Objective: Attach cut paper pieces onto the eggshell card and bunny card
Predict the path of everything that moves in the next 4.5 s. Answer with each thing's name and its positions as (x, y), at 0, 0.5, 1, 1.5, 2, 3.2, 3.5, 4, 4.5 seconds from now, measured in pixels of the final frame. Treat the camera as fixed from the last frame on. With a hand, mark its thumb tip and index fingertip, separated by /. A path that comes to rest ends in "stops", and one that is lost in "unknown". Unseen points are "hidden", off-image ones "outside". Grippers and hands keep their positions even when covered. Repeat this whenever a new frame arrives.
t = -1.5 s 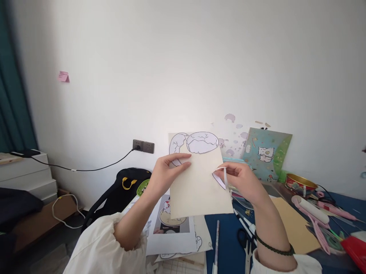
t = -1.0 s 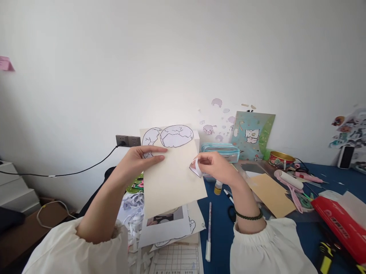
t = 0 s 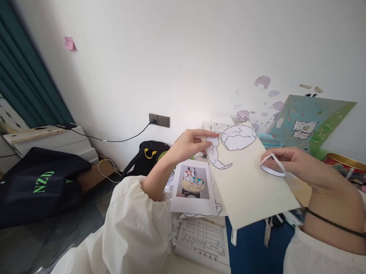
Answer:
cream card with eggshell cutouts: (250, 177) (253, 177) (256, 182) (249, 174) (246, 127) (256, 129) (257, 129) (248, 131) (242, 159)
curved white paper cutout: (273, 166) (275, 166) (277, 169) (272, 163) (243, 153) (232, 159) (233, 160) (244, 167) (253, 164)
left hand: (212, 144)/(219, 137) (217, 149)/(225, 142) (220, 148)/(227, 144) (218, 154)/(230, 146) (221, 146)/(226, 124) (226, 135)/(233, 123) (226, 134)/(233, 123) (224, 136)/(231, 124) (216, 131)/(224, 120)
right hand: (260, 163)/(261, 168) (266, 163)/(266, 168) (266, 166)/(268, 173) (266, 158)/(265, 163) (237, 150)/(233, 139) (222, 146)/(237, 143) (222, 146)/(236, 143) (224, 150)/(234, 147) (240, 162)/(243, 157)

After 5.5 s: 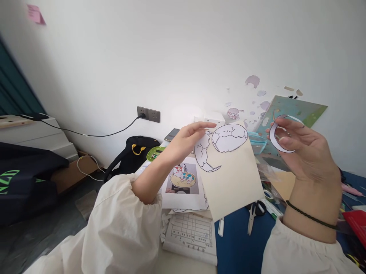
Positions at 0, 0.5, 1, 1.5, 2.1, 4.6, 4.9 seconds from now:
cream card with eggshell cutouts: (230, 169) (232, 165) (234, 152) (232, 152) (192, 158) (202, 195) (198, 196)
curved white paper cutout: (278, 139) (257, 134) (272, 124) (266, 123) (359, 167) (283, 188) (236, 255)
left hand: (206, 130)/(217, 127) (204, 129)/(215, 124) (213, 131)/(214, 128) (224, 147)/(219, 139) (188, 162)/(189, 154) (194, 223)/(195, 220) (218, 258)/(225, 261)
right hand: (277, 136)/(278, 123) (252, 136)/(246, 141) (258, 130)/(257, 135) (256, 127)/(254, 131) (334, 171)/(331, 159) (276, 189)/(272, 166) (217, 239)/(218, 226)

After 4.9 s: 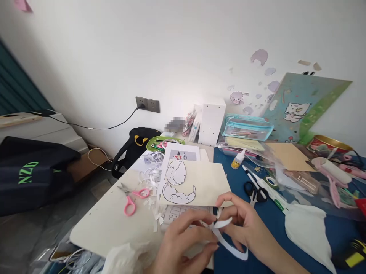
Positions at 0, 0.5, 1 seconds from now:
curved white paper cutout: (230, 240) (227, 242) (222, 236)
left hand: (212, 242)/(218, 246) (212, 238)/(223, 232) (206, 229)/(217, 227)
right hand: (212, 224)/(214, 212) (215, 213)/(212, 211) (224, 196)/(212, 208)

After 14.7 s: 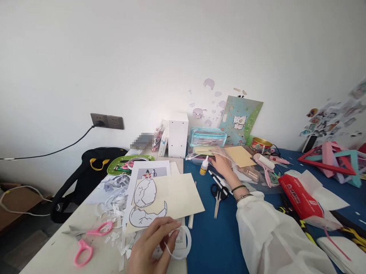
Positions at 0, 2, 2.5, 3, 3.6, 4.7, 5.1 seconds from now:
cream card with eggshell cutouts: (166, 199) (166, 199) (166, 199) (166, 199) (166, 199) (150, 168) (167, 179)
curved white paper cutout: (181, 242) (172, 168) (164, 172) (165, 169) (178, 157) (202, 155) (185, 161)
printed reference photo sheet: (150, 172) (150, 172) (150, 172) (150, 172) (150, 172) (137, 176) (151, 178)
left hand: (180, 236)/(182, 230) (171, 216)/(174, 209) (171, 217)/(174, 209) (171, 217)/(174, 209) (172, 219)/(176, 210) (137, 193)/(145, 189) (151, 201)/(158, 192)
right hand: (210, 157)/(210, 151) (174, 168)/(174, 164) (166, 173)/(167, 169) (167, 172)/(169, 167) (174, 160)/(176, 156) (195, 163)/(202, 152) (177, 168)/(189, 164)

